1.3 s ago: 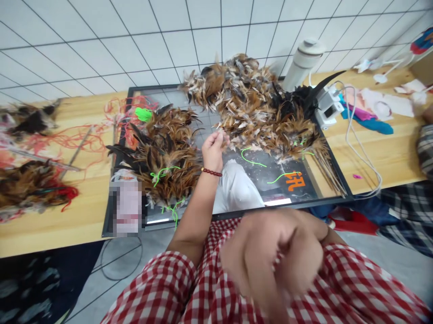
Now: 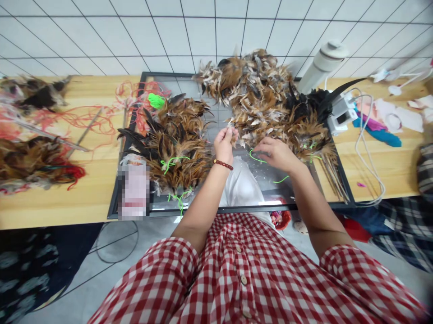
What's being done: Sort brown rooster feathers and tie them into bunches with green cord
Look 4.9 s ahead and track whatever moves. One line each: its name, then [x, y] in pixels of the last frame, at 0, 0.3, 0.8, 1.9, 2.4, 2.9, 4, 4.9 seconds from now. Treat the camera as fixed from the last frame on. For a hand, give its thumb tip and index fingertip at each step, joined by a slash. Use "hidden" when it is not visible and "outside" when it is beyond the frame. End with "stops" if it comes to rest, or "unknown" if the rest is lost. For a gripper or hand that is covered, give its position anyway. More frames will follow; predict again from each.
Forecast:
small bunch of brown feathers: [232, 132] [237, 136] [247, 142] [245, 139] [248, 139] [246, 138] [246, 138] [252, 142]
single brown feather: hidden [262, 144] [253, 140] hidden hidden hidden hidden hidden
single brown feather: hidden hidden hidden [267, 142] [271, 136] [258, 141] [252, 137] hidden
left hand: [232, 127]/[232, 130] [237, 128]/[237, 131] [252, 137]/[251, 140] [249, 133]/[247, 139] [252, 134]/[250, 139] [249, 134]/[249, 136] [248, 132]/[246, 135] [257, 138]/[254, 141]
right hand: [260, 153]/[254, 151] [266, 145]/[261, 149] [256, 138]/[253, 142] [270, 144]/[267, 144] [275, 137]/[270, 139] [266, 138]/[260, 141] [252, 145]/[255, 131] [259, 144]/[256, 147]

